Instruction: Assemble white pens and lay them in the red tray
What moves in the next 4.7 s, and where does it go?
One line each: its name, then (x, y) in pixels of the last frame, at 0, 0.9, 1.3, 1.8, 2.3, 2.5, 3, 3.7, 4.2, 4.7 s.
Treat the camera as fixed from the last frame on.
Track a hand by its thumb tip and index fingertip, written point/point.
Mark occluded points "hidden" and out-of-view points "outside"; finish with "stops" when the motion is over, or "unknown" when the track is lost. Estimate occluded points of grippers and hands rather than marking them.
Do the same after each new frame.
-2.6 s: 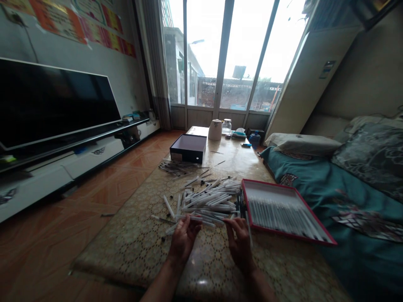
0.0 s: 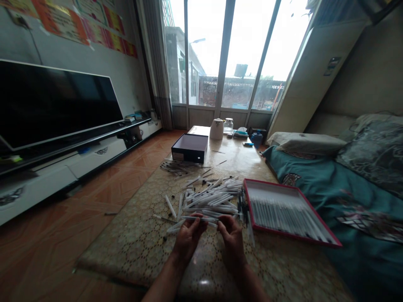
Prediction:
white pen: (200, 218) (200, 220) (201, 219) (201, 219) (201, 219) (201, 219) (201, 219) (202, 219) (207, 215) (212, 210)
left hand: (199, 220)/(199, 216) (201, 221)/(202, 218) (200, 220)/(200, 218) (201, 220)/(200, 218) (201, 220)/(201, 218) (200, 220)/(200, 218) (201, 220)/(201, 218) (202, 221)/(203, 219) (202, 217)/(200, 210) (190, 190)/(194, 190)
right hand: (219, 222)/(219, 220) (217, 223)/(216, 221) (217, 222)/(215, 224) (217, 221)/(214, 225) (218, 221)/(215, 230) (218, 221)/(215, 229) (217, 221)/(214, 229) (220, 221)/(214, 224) (218, 224)/(213, 219) (220, 221)/(218, 217)

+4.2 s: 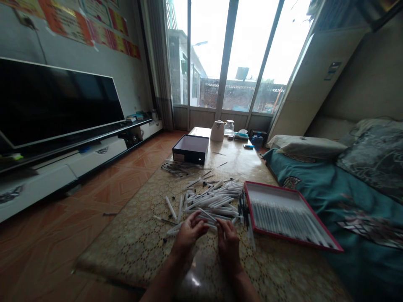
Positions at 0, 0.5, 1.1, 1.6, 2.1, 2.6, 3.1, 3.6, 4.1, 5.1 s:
white pen: (208, 216) (214, 212) (210, 215) (203, 220) (202, 223) (208, 230) (212, 236) (238, 222) (268, 214) hidden
left hand: (204, 219)/(201, 211) (191, 191)/(195, 191) (192, 205)/(192, 204) (191, 215)/(192, 214) (194, 223)/(196, 222) (199, 233)/(197, 239) (201, 237)/(201, 243) (203, 227)/(203, 220) (200, 236)/(201, 237) (186, 235)/(189, 231)
right hand: (219, 226)/(215, 221) (221, 223)/(219, 219) (220, 227)/(216, 220) (214, 230)/(211, 224) (214, 229)/(210, 227) (219, 233)/(219, 236) (220, 240)/(223, 246) (244, 225)/(241, 230) (264, 211)/(266, 216) (235, 227)/(231, 227)

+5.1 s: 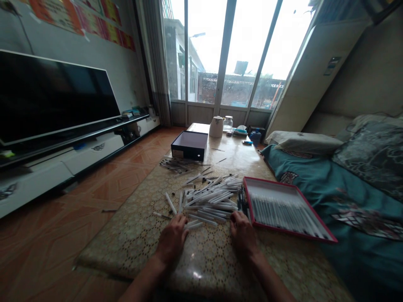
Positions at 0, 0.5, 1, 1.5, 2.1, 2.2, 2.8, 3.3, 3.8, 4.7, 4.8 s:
white pen: hidden hidden hidden (209, 223) (202, 224) (200, 224) (189, 218) (193, 219) (205, 220) (198, 218) (198, 219)
thin pen refill: hidden hidden hidden hidden (243, 224) (240, 226) (217, 224) (213, 229) hidden hidden hidden
left hand: (186, 230)/(190, 226) (184, 212)/(186, 214) (190, 209)/(192, 205) (201, 227)/(204, 229) (201, 225)/(201, 219) (200, 221)/(199, 218) (189, 216)/(187, 215) (195, 216)/(192, 216) (197, 221)/(197, 220) (196, 218)/(195, 216) (196, 218)/(195, 217)
right hand: (234, 221)/(230, 221) (240, 210)/(237, 210) (238, 202)/(239, 202) (240, 205)/(239, 203) (241, 222)/(242, 224) (240, 225)/(240, 225) (227, 232)/(222, 231) (222, 235)/(218, 234) (240, 218)/(234, 217) (230, 194)/(230, 194) (230, 194)/(230, 195)

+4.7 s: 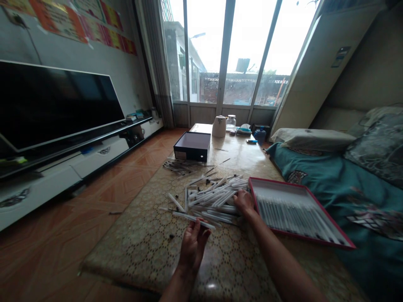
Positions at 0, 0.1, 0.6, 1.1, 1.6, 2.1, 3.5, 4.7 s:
white pen: (201, 222) (202, 223) (205, 224) (208, 226) stops
left hand: (199, 222)/(199, 220) (200, 222)/(199, 221) (204, 223)/(203, 221) (207, 224)/(207, 222) (209, 225)/(209, 224) stops
right hand: (234, 196)/(235, 196) (235, 196)/(235, 197) (229, 230)/(229, 222) (225, 234)/(225, 232) (227, 232)/(225, 230) (227, 231)/(225, 231) (228, 229)/(225, 240) (228, 230)/(225, 241)

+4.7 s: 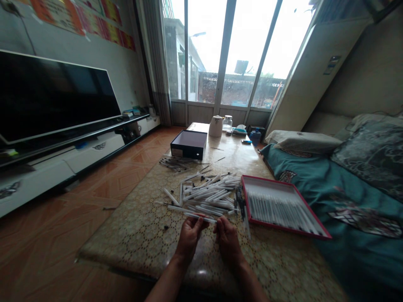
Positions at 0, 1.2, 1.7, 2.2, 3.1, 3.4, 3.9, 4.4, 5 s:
white pen: (203, 218) (210, 211) (211, 211) (210, 211) (210, 212) (207, 213) (203, 220) (209, 225) (209, 229)
left hand: (203, 219)/(203, 217) (187, 193)/(189, 191) (186, 190)/(188, 192) (185, 187)/(190, 186) (187, 193)/(185, 190) (195, 216)/(193, 214) (193, 214)/(190, 212) (202, 224)/(201, 226) (202, 228)/(202, 235)
right hand: (219, 221)/(216, 231) (219, 221)/(214, 219) (218, 221)/(214, 218) (218, 221)/(214, 218) (218, 223)/(214, 218) (217, 222)/(212, 218) (216, 226)/(212, 227) (219, 229)/(220, 232) (219, 232)/(221, 239)

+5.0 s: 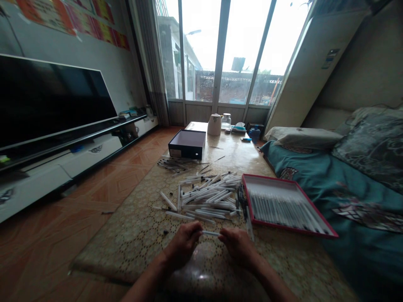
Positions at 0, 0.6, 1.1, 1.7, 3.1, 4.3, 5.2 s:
white pen: (211, 233) (250, 207) (260, 204) hidden hidden hidden hidden
white pen: hidden hidden hidden hidden (195, 217) (203, 219) (200, 217)
left hand: (203, 233)/(203, 240) (203, 222)/(204, 219) (201, 221)/(202, 222) (202, 222)/(203, 223) (197, 217)/(198, 217) (196, 218)/(195, 215) (192, 216)/(193, 213)
right hand: (221, 236)/(223, 243) (251, 209)/(247, 213) (255, 202)/(257, 207) (223, 205)/(217, 202) (234, 198)/(234, 195) (227, 221)/(227, 221) (229, 193)/(229, 191)

